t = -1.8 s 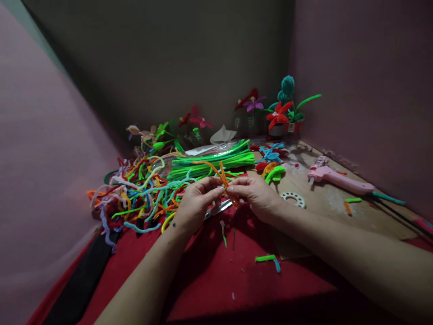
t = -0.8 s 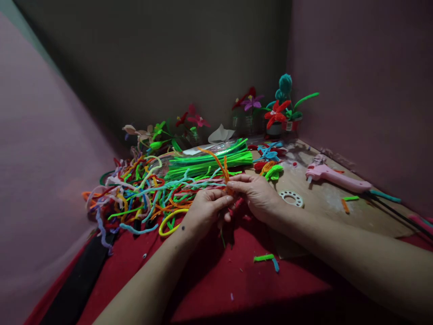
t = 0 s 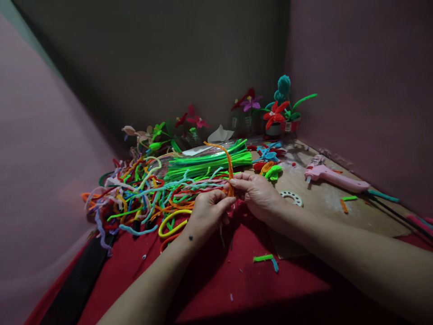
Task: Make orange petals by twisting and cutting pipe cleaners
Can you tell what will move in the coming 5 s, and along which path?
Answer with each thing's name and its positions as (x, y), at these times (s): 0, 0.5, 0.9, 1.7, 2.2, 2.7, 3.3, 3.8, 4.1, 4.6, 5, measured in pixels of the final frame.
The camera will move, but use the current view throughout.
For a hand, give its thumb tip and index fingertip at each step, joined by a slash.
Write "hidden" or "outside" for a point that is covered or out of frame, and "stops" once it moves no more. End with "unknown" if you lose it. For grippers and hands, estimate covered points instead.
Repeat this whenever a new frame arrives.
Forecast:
orange pipe cleaner petal: (231, 174) (229, 173) (222, 179) (219, 190) (217, 187) (217, 187) (217, 186) (216, 191) (218, 200) (222, 194) (223, 192)
left hand: (237, 199)/(230, 210) (230, 197)/(225, 190) (223, 190)/(222, 179) (223, 195)/(225, 198) (222, 195)/(223, 193) (221, 193)/(223, 192) (217, 191)/(222, 192) (220, 198)/(222, 201) (224, 198)/(220, 206) (218, 191)/(221, 191) (225, 196)/(219, 205)
right hand: (229, 181)/(232, 182) (228, 179)/(231, 183) (222, 191)/(227, 195) (220, 199)/(229, 205) (220, 201)/(224, 206) (222, 198)/(226, 203) (222, 196)/(226, 203) (224, 198)/(228, 205) (230, 199)/(228, 203) (226, 193)/(230, 199) (225, 201)/(227, 208)

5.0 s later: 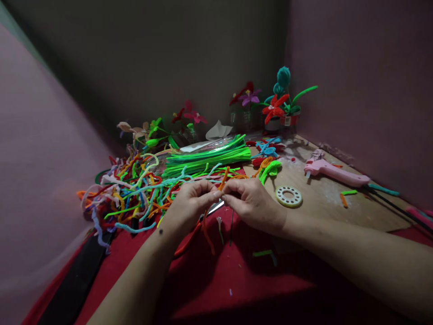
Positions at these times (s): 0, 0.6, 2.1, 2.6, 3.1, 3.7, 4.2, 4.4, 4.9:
orange pipe cleaner petal: (221, 188) (215, 187) (219, 192) (222, 196) (219, 199) (218, 201) (221, 195) (220, 192) (221, 189)
left hand: (223, 192)/(217, 202) (214, 188)/(212, 188) (218, 192)/(216, 199) (222, 190)/(218, 193) (217, 192)/(212, 200) (216, 195)/(216, 201) (219, 187)/(215, 198) (219, 186)/(214, 197) (222, 189)/(217, 199)
right hand: (223, 197)/(226, 205) (223, 191)/(224, 198) (223, 201)/(229, 205) (220, 202)/(222, 209) (218, 207)/(225, 216) (217, 208)/(225, 216) (219, 207)/(224, 215) (219, 205)/(226, 214) (220, 204)/(219, 209)

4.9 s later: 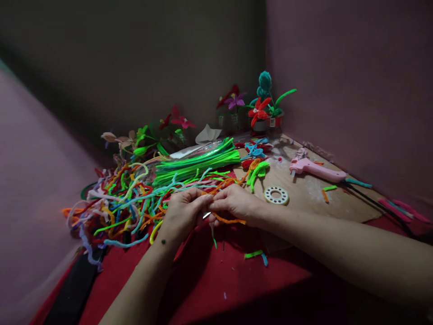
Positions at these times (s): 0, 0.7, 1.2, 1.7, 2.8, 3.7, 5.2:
orange pipe cleaner petal: (211, 196) (209, 196) (214, 184) (220, 182) (214, 187) (216, 185) (212, 189)
left hand: (212, 196)/(207, 206) (206, 200)/(206, 205) (210, 202)/(212, 193) (227, 221)/(239, 217) (210, 201)/(211, 204) (213, 202)/(217, 201) (213, 200)/(210, 193)
right hand: (210, 211)/(210, 216) (210, 207)/(208, 212) (212, 191)/(213, 194) (214, 190)/(219, 190) (217, 193)/(224, 203) (218, 194)/(223, 202) (211, 193)/(214, 199)

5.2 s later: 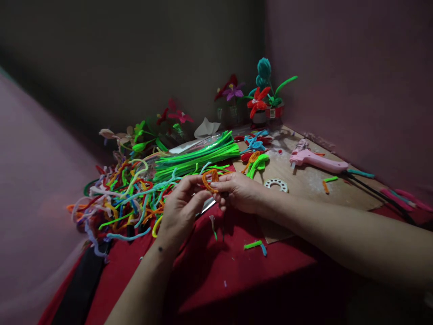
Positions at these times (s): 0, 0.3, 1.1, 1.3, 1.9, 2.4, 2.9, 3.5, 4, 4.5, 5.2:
left hand: (212, 193)/(209, 187) (211, 194)/(211, 187) (215, 212)/(212, 175) (215, 213)/(213, 179) (213, 192)/(208, 182) (213, 189)/(208, 185) (213, 196)/(212, 203) (207, 189)/(208, 191) (209, 192)/(209, 194) (211, 192)/(206, 182) (209, 189)/(212, 188)
right hand: (210, 186)/(212, 192) (212, 186)/(209, 189) (211, 192)/(214, 193) (212, 190)/(215, 192) (215, 185)/(215, 186) (209, 184)/(209, 189) (211, 179)/(209, 185) (208, 184)/(212, 189) (215, 182)/(219, 185) (217, 187)/(219, 192) (211, 175)/(215, 181)

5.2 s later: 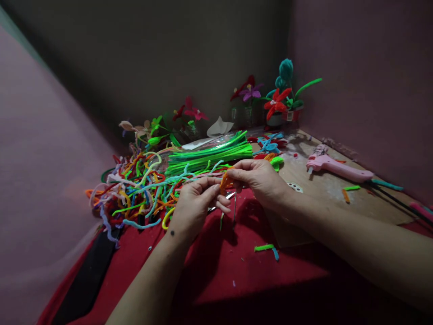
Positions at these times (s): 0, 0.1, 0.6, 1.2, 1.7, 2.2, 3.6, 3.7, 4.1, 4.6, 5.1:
left hand: (224, 185)/(226, 184) (223, 186)/(226, 186) (222, 185)/(223, 187) (223, 182)/(221, 186) (227, 188)/(225, 192) (228, 186)/(226, 193) (223, 186)/(220, 191) (224, 187)/(221, 192) (226, 189)/(222, 196) stops
right hand: (227, 171)/(231, 177) (227, 171)/(231, 177) (226, 173)/(228, 177) (221, 189)/(223, 190) (226, 173)/(231, 177) (228, 171)/(229, 175) (228, 172)/(235, 173) (228, 173)/(234, 174) (227, 172)/(234, 177) (226, 173)/(230, 179) (226, 173)/(226, 178)

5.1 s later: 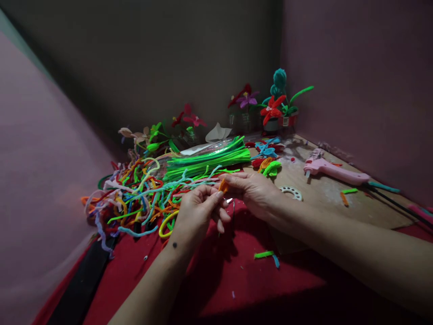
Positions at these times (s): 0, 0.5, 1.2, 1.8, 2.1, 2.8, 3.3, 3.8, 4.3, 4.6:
orange pipe cleaner petal: (223, 186) (231, 168) (222, 184) (223, 186) (222, 186) (221, 185) (222, 185) (221, 186) (222, 190) (221, 184)
left hand: (228, 192)/(223, 200) (229, 180)/(230, 192) (221, 180)/(224, 176) (219, 187)/(221, 195) (221, 184)/(223, 191) (222, 185)/(226, 188) (223, 188)/(223, 194) (225, 192)/(222, 198) (220, 185)/(219, 193) (214, 179)/(215, 183)
right hand: (224, 177)/(224, 182) (224, 170)/(216, 177) (218, 196)/(222, 205) (222, 201)/(230, 211) (221, 198)/(229, 211) (220, 197)/(223, 208) (220, 198)/(225, 208) (221, 202)/(220, 210) (220, 204)/(228, 212) (220, 193)/(218, 198)

